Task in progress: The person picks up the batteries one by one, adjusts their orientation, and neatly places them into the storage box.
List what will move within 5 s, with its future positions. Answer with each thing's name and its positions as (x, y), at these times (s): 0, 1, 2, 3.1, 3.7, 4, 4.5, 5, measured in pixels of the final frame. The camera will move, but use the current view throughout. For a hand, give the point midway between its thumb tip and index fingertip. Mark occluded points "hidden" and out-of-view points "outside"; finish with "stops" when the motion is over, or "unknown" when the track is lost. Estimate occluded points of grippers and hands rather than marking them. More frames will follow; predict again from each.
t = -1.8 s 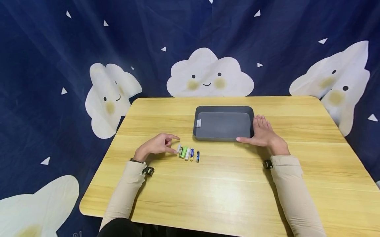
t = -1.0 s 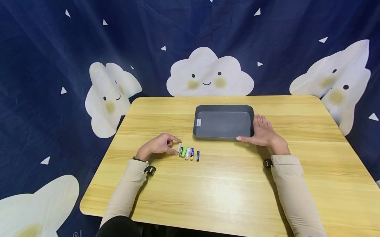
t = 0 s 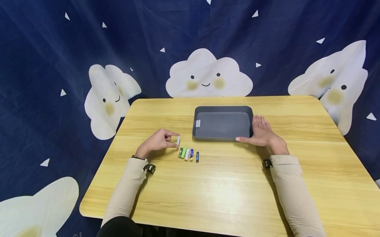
small white battery: (178, 140) (186, 127) (194, 120) (200, 122) stops
left hand: (178, 142) (186, 128) (193, 122) (200, 123) stops

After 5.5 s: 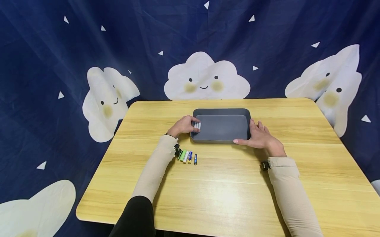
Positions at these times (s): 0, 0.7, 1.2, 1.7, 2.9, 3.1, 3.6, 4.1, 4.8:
black and green battery: (180, 155) (180, 155) (180, 155) (180, 155) (180, 155) (179, 155) (178, 153) (178, 144) (184, 132)
left hand: (199, 127) (198, 123) (187, 121) (178, 132) (179, 156) (179, 156) (178, 155) (178, 145) (184, 133)

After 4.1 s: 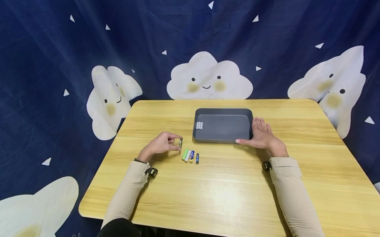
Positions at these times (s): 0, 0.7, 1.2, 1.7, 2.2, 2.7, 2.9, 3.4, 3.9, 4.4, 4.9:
black and green battery: (180, 143) (187, 131) (192, 126) (196, 122) (200, 122) (203, 123) (204, 124) stops
left hand: (181, 144) (186, 132) (192, 127) (196, 123) (200, 123) (203, 124) (204, 125) (204, 126) (204, 127) (204, 127) (195, 120)

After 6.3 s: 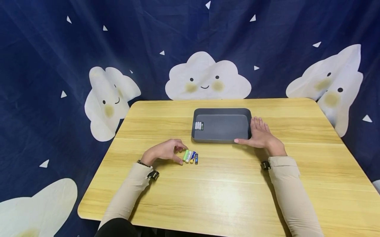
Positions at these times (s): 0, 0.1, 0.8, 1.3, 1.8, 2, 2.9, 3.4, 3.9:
light green battery: (186, 155) (186, 155) (186, 155) (184, 152) (186, 143) (187, 138) (194, 126) (198, 122) (202, 124)
left hand: (184, 158) (184, 158) (184, 157) (183, 154) (186, 144) (186, 140) (193, 127) (198, 125) (201, 126)

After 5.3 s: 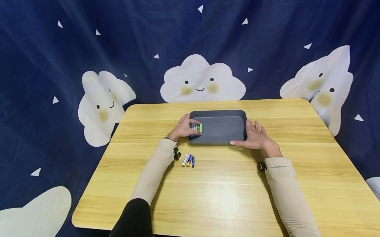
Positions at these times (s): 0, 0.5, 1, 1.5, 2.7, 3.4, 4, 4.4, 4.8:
larger white battery: (185, 160) (185, 160) (185, 160) (185, 160) (185, 160) (183, 157) (184, 146) (186, 139) (190, 132)
left hand: (200, 130) (199, 129) (193, 123) (183, 127) (184, 162) (182, 160) (183, 149) (186, 140) (190, 133)

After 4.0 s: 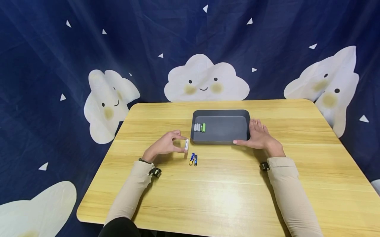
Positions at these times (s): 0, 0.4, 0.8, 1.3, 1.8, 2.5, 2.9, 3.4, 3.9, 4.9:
larger white battery: (187, 145) (189, 137) (194, 130) (198, 126) (202, 124) (206, 126) stops
left hand: (186, 147) (189, 139) (193, 132) (198, 128) (202, 126) (206, 128) (206, 128) (206, 129) (206, 129) (193, 128)

